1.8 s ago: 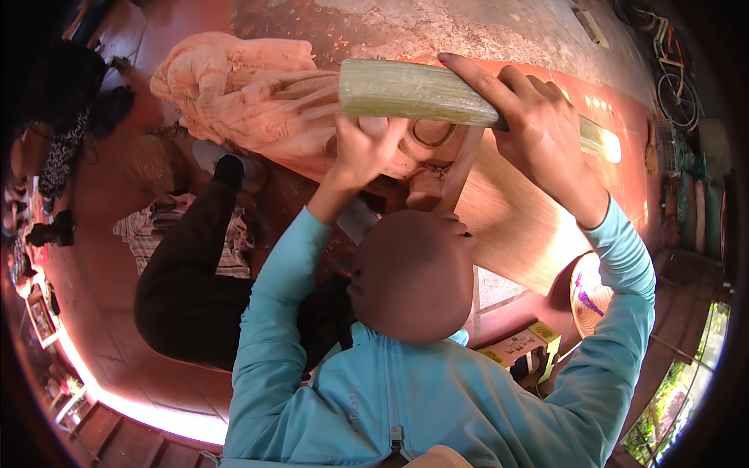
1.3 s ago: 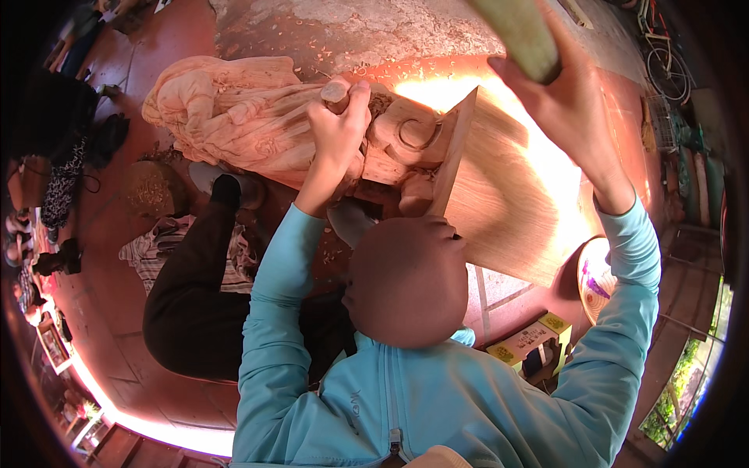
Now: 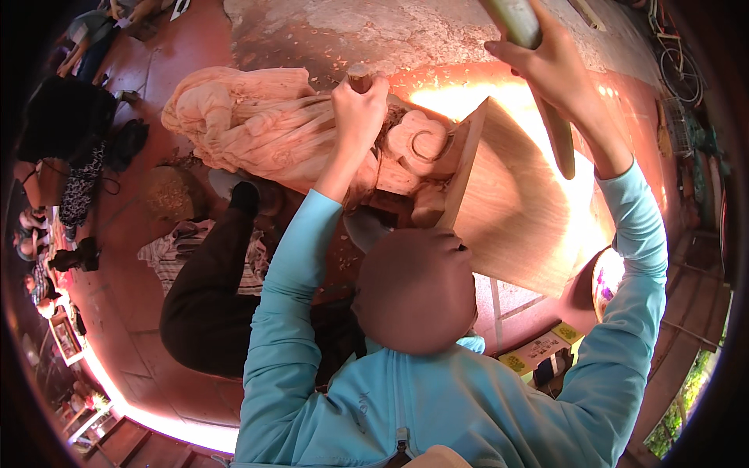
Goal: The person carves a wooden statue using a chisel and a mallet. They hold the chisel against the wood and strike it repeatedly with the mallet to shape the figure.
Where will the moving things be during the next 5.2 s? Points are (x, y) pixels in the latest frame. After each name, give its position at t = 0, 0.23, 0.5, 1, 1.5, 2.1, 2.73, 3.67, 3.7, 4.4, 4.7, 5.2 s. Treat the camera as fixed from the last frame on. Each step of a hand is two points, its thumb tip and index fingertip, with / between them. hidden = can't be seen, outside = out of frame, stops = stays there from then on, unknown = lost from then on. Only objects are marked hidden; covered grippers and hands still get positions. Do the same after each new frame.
long green mallet: (534, 56) (489, 64) (493, 67) (496, 54) (498, 63) (495, 50) (542, 157) (547, 163) (550, 164) (547, 159) (550, 156) (555, 159)
wooden-handled chisel: (360, 94) (361, 95) (363, 98) (362, 96) (344, 97) (375, 94) (386, 178) hidden hidden (413, 186) (415, 178) (427, 193)
left hand: (380, 77)/(378, 93) (381, 76)/(380, 93) (379, 78)/(380, 94) (383, 75)/(378, 94) (371, 72)/(364, 95) (395, 77)/(391, 88) (403, 174)/(392, 161) (394, 215)/(386, 196) (400, 202)/(390, 186) (431, 196)/(421, 176) (433, 184)/(422, 165) (447, 199)/(441, 182)
right hand: (503, 49)/outside (492, 66)/(443, 22) (491, 58)/(447, 9) (499, 61)/(448, 13) (491, 69)/(460, 13) (500, 59)/(452, 12) (520, 164)/(523, 128) (523, 158)/(525, 153) (524, 158)/(525, 151) (527, 159)/(532, 152) (532, 161)/(537, 155) (534, 158)/(538, 133)

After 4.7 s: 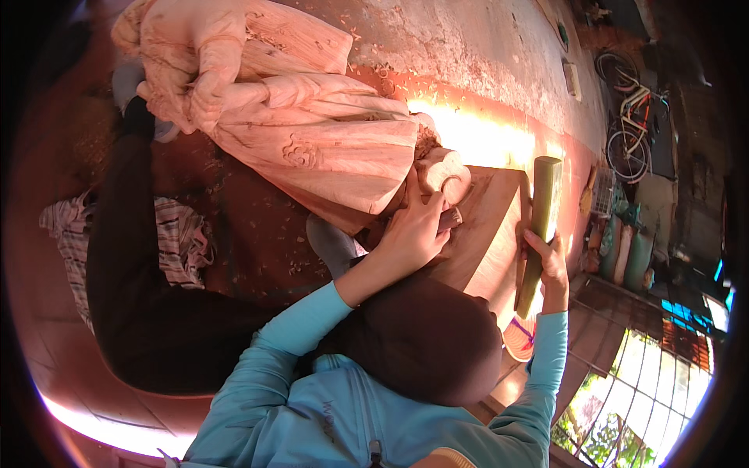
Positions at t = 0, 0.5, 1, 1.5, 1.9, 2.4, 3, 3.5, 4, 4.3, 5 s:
long green mallet: (542, 234) (542, 236) (544, 230) (543, 229) (549, 211) (551, 216) (539, 233) (537, 236) (538, 236) (537, 243) (543, 230)
wooden-handled chisel: (431, 218) (447, 242) (382, 256) (111, 403) (156, 325) hidden hidden hidden hidden hidden hidden
wide flat chisel with dark wooden handle: hidden hidden hidden hidden hidden hidden (133, 272) (116, 281) (185, 192) (503, 223) (409, 136)
left hand: (448, 231)/(443, 208) (468, 256)/(463, 236) (411, 250)/(386, 249) (103, 388)/(101, 395) (149, 313)/(133, 319) (129, 301)/(114, 304) (134, 257)/(133, 264) (113, 263)/(113, 259) (182, 165)/(148, 110) (549, 255)/(558, 216) (494, 141)/(464, 112)
right hand: (526, 232)/(530, 227) (529, 231)/(533, 206) (527, 224)/(529, 222) (538, 210)/(535, 194) (543, 204)/(540, 190) (535, 206)/(531, 194) (528, 223)/(527, 221) (527, 226)/(528, 224) (525, 232)/(527, 227) (527, 247)/(529, 225) (528, 235)/(531, 222)

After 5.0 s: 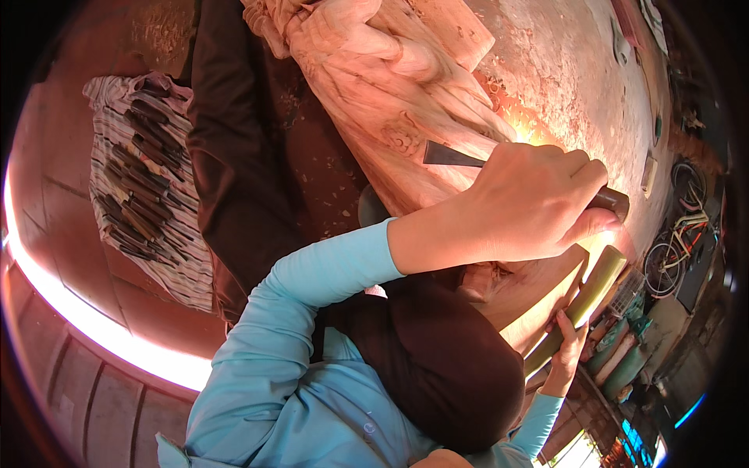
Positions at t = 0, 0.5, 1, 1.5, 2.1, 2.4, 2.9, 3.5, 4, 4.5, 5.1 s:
long green mallet: (576, 314) (604, 288) (638, 223) (637, 219) (632, 254) (626, 195) (619, 183) (612, 192) (612, 195) (619, 198) (627, 198)
wide flat chisel with dark wooden handle: (527, 179) (522, 153) (519, 135) (526, 161) (526, 186) (520, 176) (510, 172) (512, 175) (507, 178) (517, 224) (517, 170)
left hand: (600, 229)/(589, 187) (606, 179)/(582, 139) (606, 144)/(575, 110) (603, 190)/(585, 151) (584, 242)/(597, 208) (577, 229)/(587, 197) (575, 225)/(586, 194) (575, 225)/(586, 193) (563, 229)/(572, 201) (570, 282)/(586, 248) (589, 212)/(587, 176)
right hand: (562, 312)/(569, 300) (586, 283)/(602, 268) (615, 216)/(648, 184) (612, 213)/(642, 185) (607, 239)/(624, 228) (601, 167)/(608, 168) (585, 147)/(600, 144) (590, 154)/(601, 143) (587, 151)/(592, 150) (593, 155)/(605, 156) (592, 171)/(616, 156)

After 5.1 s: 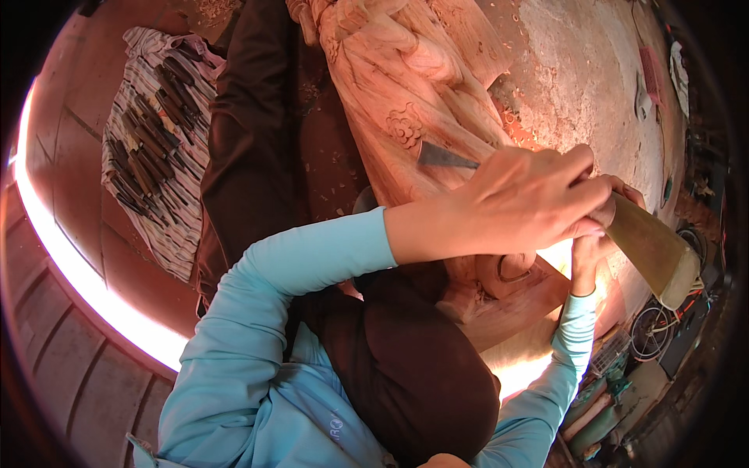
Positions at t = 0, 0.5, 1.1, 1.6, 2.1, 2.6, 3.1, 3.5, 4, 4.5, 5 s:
long green mallet: (627, 228) (630, 221) (616, 185) (624, 187) (616, 184) (626, 184) (628, 187) (628, 185) (622, 189) stops
wide flat chisel with dark wooden handle: (517, 179) (523, 153) (522, 141) (529, 156) (521, 184) (525, 161) (525, 155) (524, 151) (518, 126) (525, 155) (528, 178)
left hand: (587, 231)/(588, 191) (602, 188)/(586, 142) (606, 161)/(588, 111) (607, 194)/(604, 140) (599, 229)/(608, 179) (604, 206)/(598, 154) (608, 199)/(597, 141) (610, 195)/(595, 137) (600, 125)/(581, 91) (606, 188)/(602, 137) (600, 218)/(600, 175)
right hand: (595, 196)/(620, 186) (603, 182)/(625, 179) (586, 172)/(599, 168) (587, 180)/(595, 175) (579, 190)/(598, 172) (583, 184)/(594, 175) (586, 184)/(596, 173) (590, 182)/(597, 177) (590, 172)/(598, 169) (589, 180)/(601, 169) (583, 187)/(595, 178)

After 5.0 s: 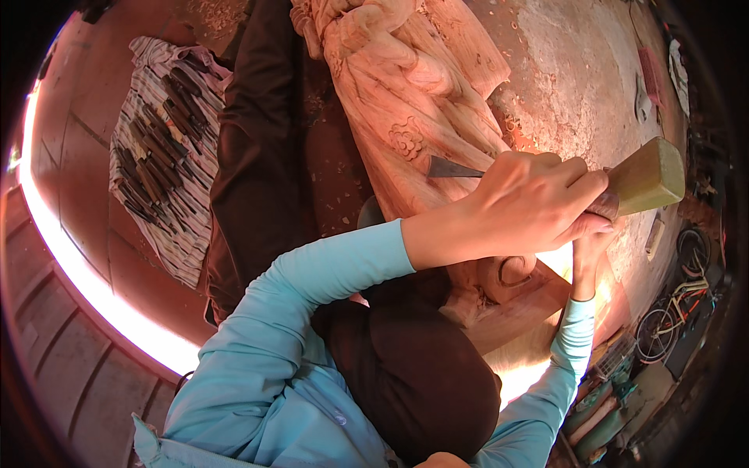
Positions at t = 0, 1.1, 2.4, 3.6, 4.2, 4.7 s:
long green mallet: (618, 191) (615, 191) (615, 193) (615, 194) (618, 187) (589, 175)
wide flat chisel with dark wooden handle: (523, 186) (513, 129) (503, 108) (519, 135) (513, 129) (497, 181)
left hand: (593, 222)/(593, 181) (594, 131)/(565, 114) (578, 85)/(549, 69) (600, 140)/(577, 112) (602, 145)/(581, 122) (556, 222)/(561, 182)
right hand: (580, 192)/(592, 182) (583, 175)/(594, 172) (584, 177)/(592, 175) (587, 174)/(595, 176) (592, 175)/(592, 184) (577, 165)/(584, 154)

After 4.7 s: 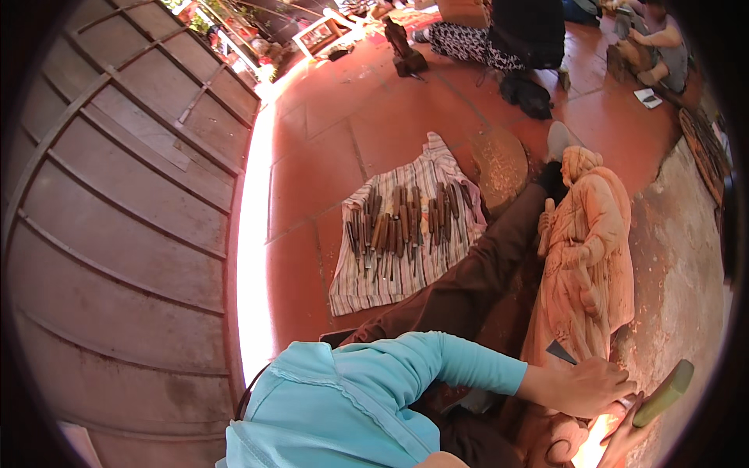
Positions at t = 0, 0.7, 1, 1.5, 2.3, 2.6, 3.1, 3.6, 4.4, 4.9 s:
long green mallet: (647, 409) (646, 403) (645, 403) (646, 407) (641, 411) (632, 408) (656, 411) (654, 411) stops
wide flat chisel with dark wooden handle: (591, 376) (537, 363) (535, 363) (527, 361) (531, 363) (574, 399) (605, 374) (609, 363) (596, 379) (583, 388)
left hand: (608, 415)/(624, 387) (569, 381)/(573, 347) (565, 382)/(568, 345) (566, 384)/(568, 345) (566, 384)/(572, 352) (584, 450)/(607, 420) (630, 414)/(639, 386) (637, 396)/(645, 363) (610, 423)/(633, 392) (580, 441)/(608, 421)
right hand: (643, 399)/(652, 394) (638, 395)/(648, 389) (641, 396)/(653, 389) (637, 399)/(654, 390) (635, 397)/(645, 395) (625, 404)/(645, 390) (635, 405)/(651, 398) (635, 404)/(648, 397) (640, 396)/(647, 395) (637, 394)/(642, 399)

